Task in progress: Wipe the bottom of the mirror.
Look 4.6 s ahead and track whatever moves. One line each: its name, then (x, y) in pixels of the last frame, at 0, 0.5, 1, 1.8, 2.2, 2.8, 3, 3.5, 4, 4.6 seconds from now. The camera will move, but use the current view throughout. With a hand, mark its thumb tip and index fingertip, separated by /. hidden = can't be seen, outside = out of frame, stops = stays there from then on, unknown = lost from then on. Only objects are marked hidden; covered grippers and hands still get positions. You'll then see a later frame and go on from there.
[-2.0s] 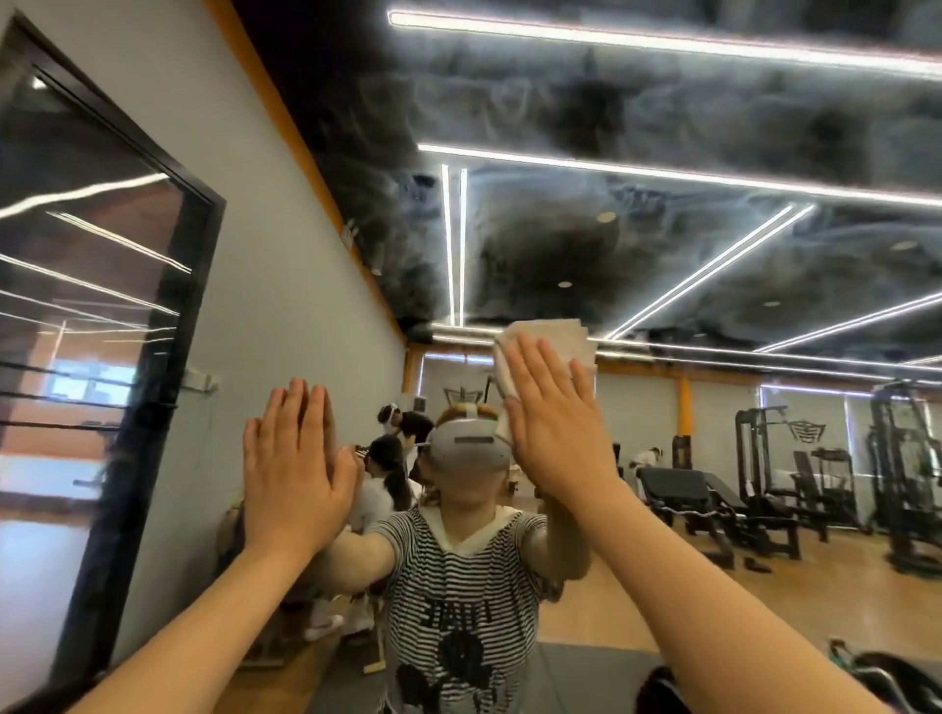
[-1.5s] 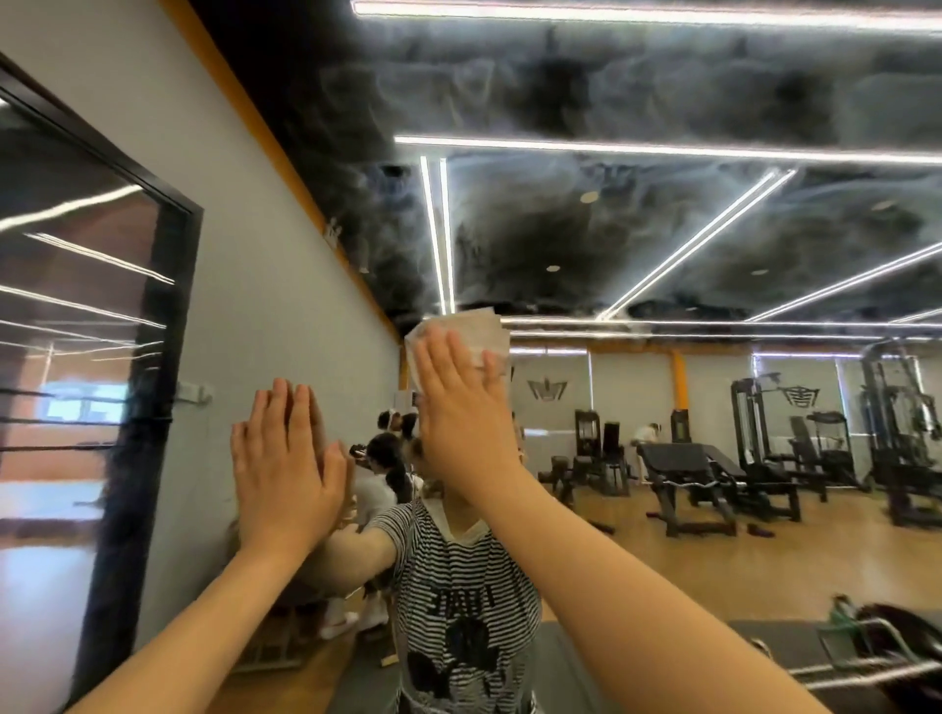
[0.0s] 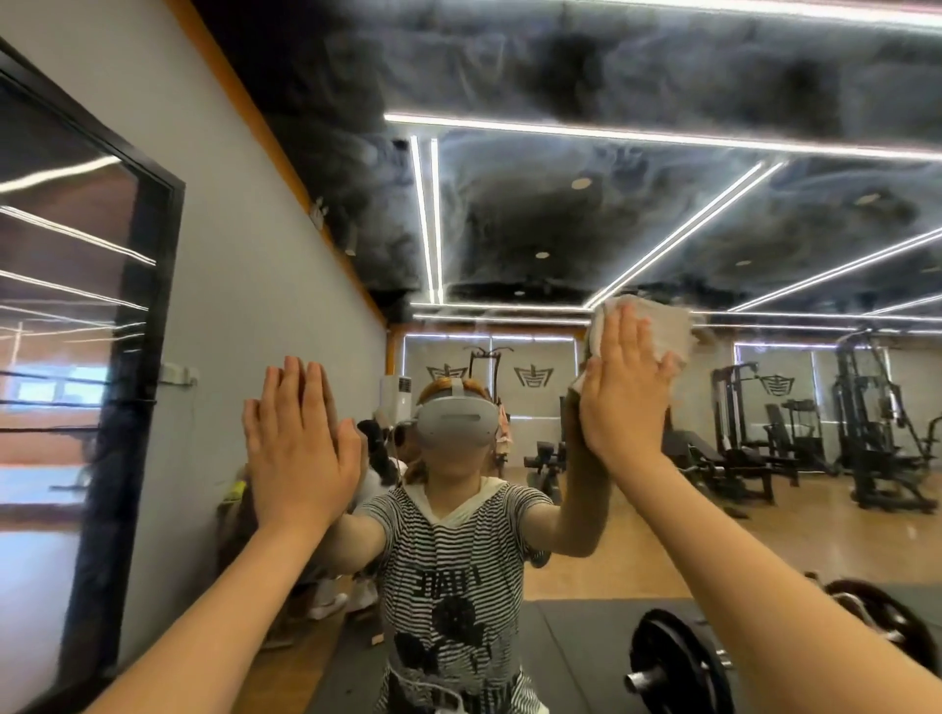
folded white cloth: (639, 339) (665, 315) (552, 335) (626, 356) (677, 359) (669, 362) (667, 363) (785, 355) (686, 327) (711, 332)
left hand: (343, 416)/(303, 368) (344, 416)/(305, 366) (343, 417)/(305, 365) (346, 418)/(304, 371) (526, 464)/(495, 395) (595, 476)/(568, 411) (595, 478)/(565, 414) (599, 476)/(558, 422) stops
right hand: (597, 352)/(615, 304) (634, 336)/(644, 284) (512, 365)/(519, 310) (594, 389)/(591, 334) (644, 396)/(634, 340) (645, 405)/(636, 348) (644, 408)/(634, 352) (757, 392)/(746, 342) (663, 364)/(657, 304) (676, 371)/(680, 306)

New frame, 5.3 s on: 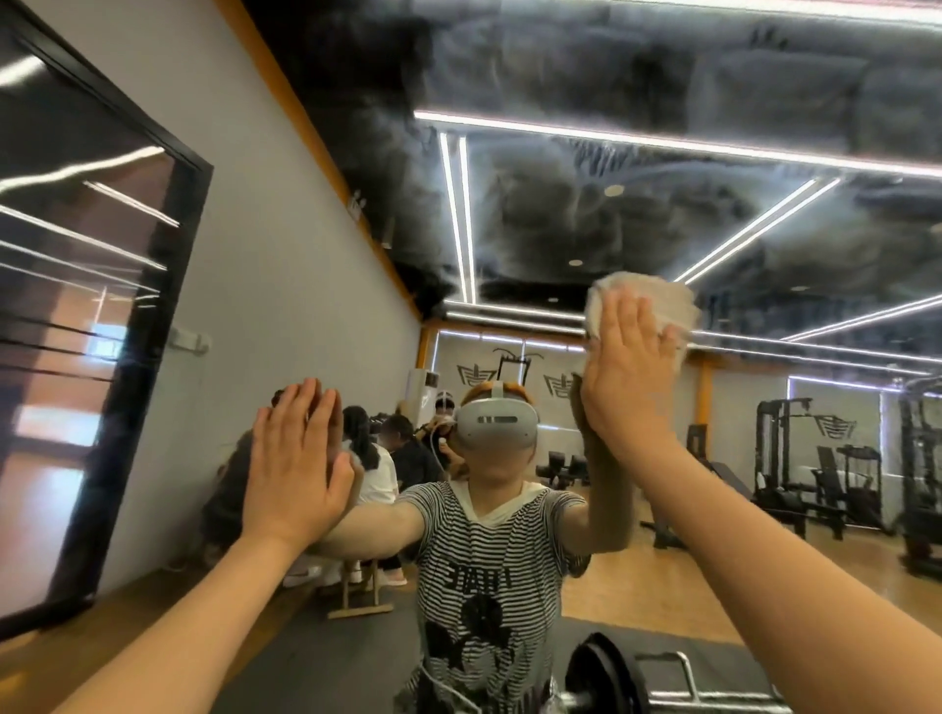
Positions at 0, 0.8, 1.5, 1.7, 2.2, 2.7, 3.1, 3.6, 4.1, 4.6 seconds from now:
folded white cloth: (642, 315) (563, 151) (534, 197) (581, 211) (555, 343) (598, 349) (751, 352) (751, 361) (729, 340) (830, 357)
left hand: (343, 445)/(321, 389) (343, 446)/(323, 388) (340, 446)/(322, 391) (344, 448)/(323, 394) (347, 447)/(323, 393) (349, 446)/(323, 394) (347, 446)/(321, 392) (505, 434)/(492, 363) (603, 454)/(587, 384) (604, 449)/(585, 383)
right hand: (590, 343)/(606, 286) (530, 182)/(536, 119) (499, 237)/(495, 171) (554, 244)/(548, 188) (536, 401)/(526, 352) (552, 381)/(567, 319) (711, 380)/(720, 323) (701, 388)/(730, 329) (680, 369)/(690, 303) (785, 388)/(795, 319)

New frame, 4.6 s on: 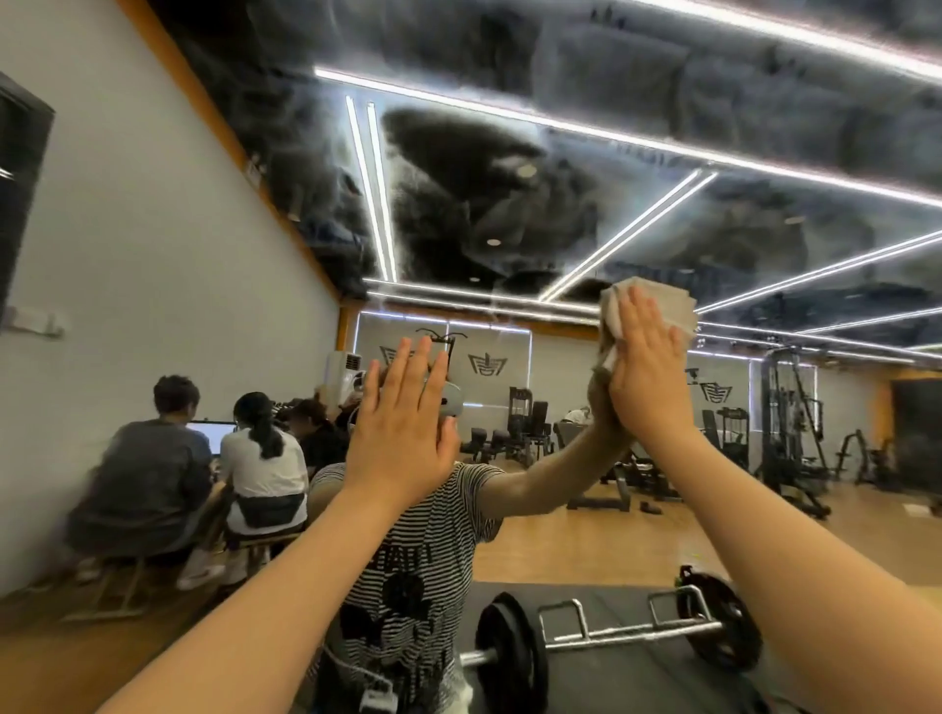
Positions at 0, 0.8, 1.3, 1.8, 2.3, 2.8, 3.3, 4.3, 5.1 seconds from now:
folded white cloth: (648, 319) (696, 319) (539, 271) (677, 327) (566, 336) (628, 354) (635, 354) (645, 354) (614, 298)
left hand: (447, 414)/(432, 350) (450, 416)/(437, 348) (447, 416)/(435, 349) (449, 417)/(436, 352) (450, 416)/(435, 350) (449, 415)/(436, 350) (451, 417)/(434, 350) (581, 422)/(545, 366) (575, 426)/(544, 369)
right hand: (614, 349)/(620, 285) (666, 338)/(674, 278) (506, 310)/(500, 250) (644, 342)/(647, 294) (528, 371)/(533, 320) (592, 374)/(603, 328) (585, 378)/(599, 322) (601, 380)/(622, 323) (583, 339)/(579, 273)

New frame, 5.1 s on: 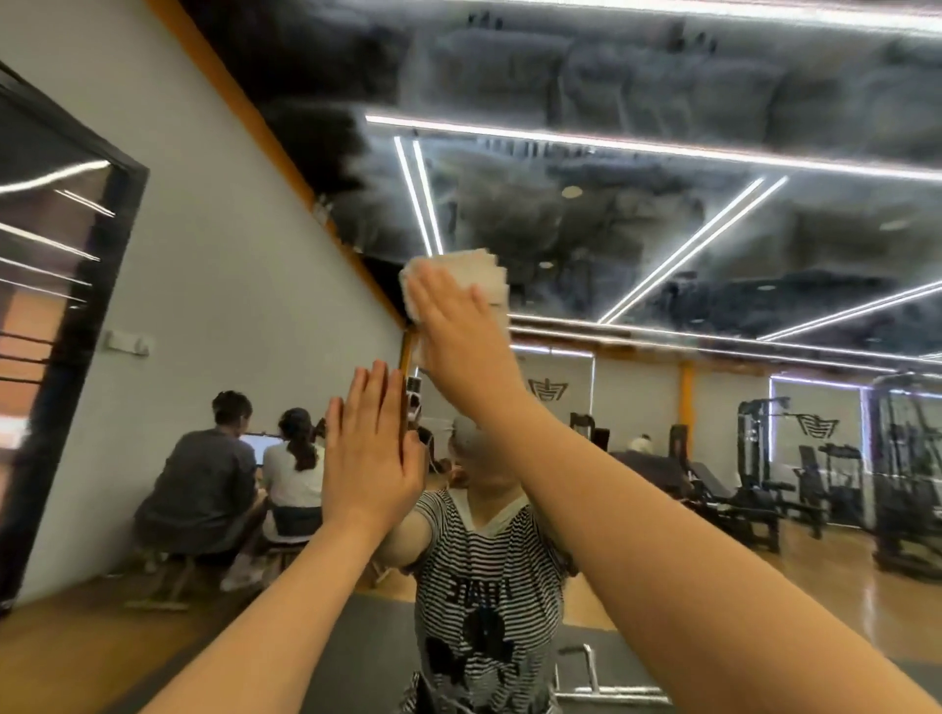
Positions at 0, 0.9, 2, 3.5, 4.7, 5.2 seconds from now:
folded white cloth: (456, 296) (517, 332) (516, 276) (757, 401) (836, 426) (832, 429)
left hand: (410, 429)/(391, 371) (411, 431)/(387, 370) (409, 428)/(388, 369) (411, 430)/(387, 370) (753, 516)/(723, 440) (751, 510)/(735, 435)
right hand: (423, 339)/(413, 271) (488, 382)/(463, 314) (482, 317)/(469, 248) (698, 423)/(711, 367) (801, 473)/(785, 411) (799, 485)/(792, 422)

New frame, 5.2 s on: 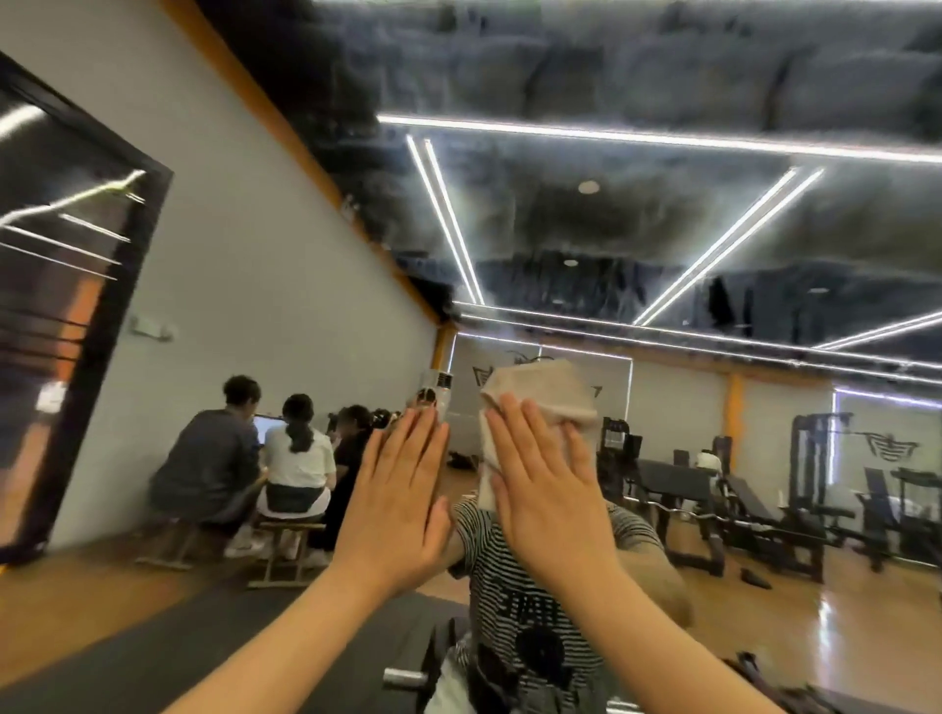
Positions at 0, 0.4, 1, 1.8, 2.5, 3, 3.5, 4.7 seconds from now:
folded white cloth: (540, 414) (539, 415) (644, 340) (551, 294) (603, 289) (712, 298) (707, 352) (747, 400)
right hand: (495, 469)/(498, 404) (495, 466)/(498, 405) (600, 359)/(604, 305) (512, 329)/(504, 266) (553, 333)/(557, 258) (664, 332)/(672, 260) (664, 384)/(667, 314) (700, 432)/(714, 366)

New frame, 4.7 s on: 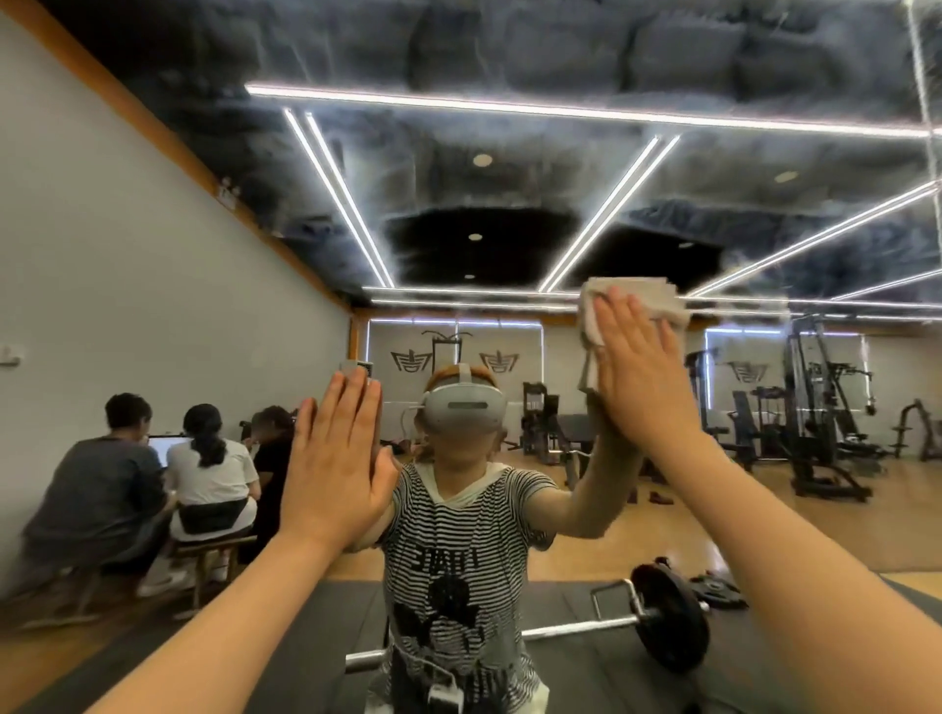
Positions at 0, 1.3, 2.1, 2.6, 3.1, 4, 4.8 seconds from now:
folded white cloth: (633, 318) (827, 319) (728, 270) (917, 268) (673, 234) (934, 256) outside
left hand: (385, 444)/(367, 375) (651, 373)/(633, 302) (654, 371)/(637, 304) (652, 370)/(629, 306) (653, 370)/(629, 309) (654, 373)/(630, 312) (623, 557)/(598, 479)
right hand: (601, 351)/(606, 294) (791, 347)/(800, 286) (684, 296)/(693, 230) (864, 267)/(890, 224) (645, 272)/(633, 216) (898, 265)/(904, 224) (898, 427)/(919, 379)

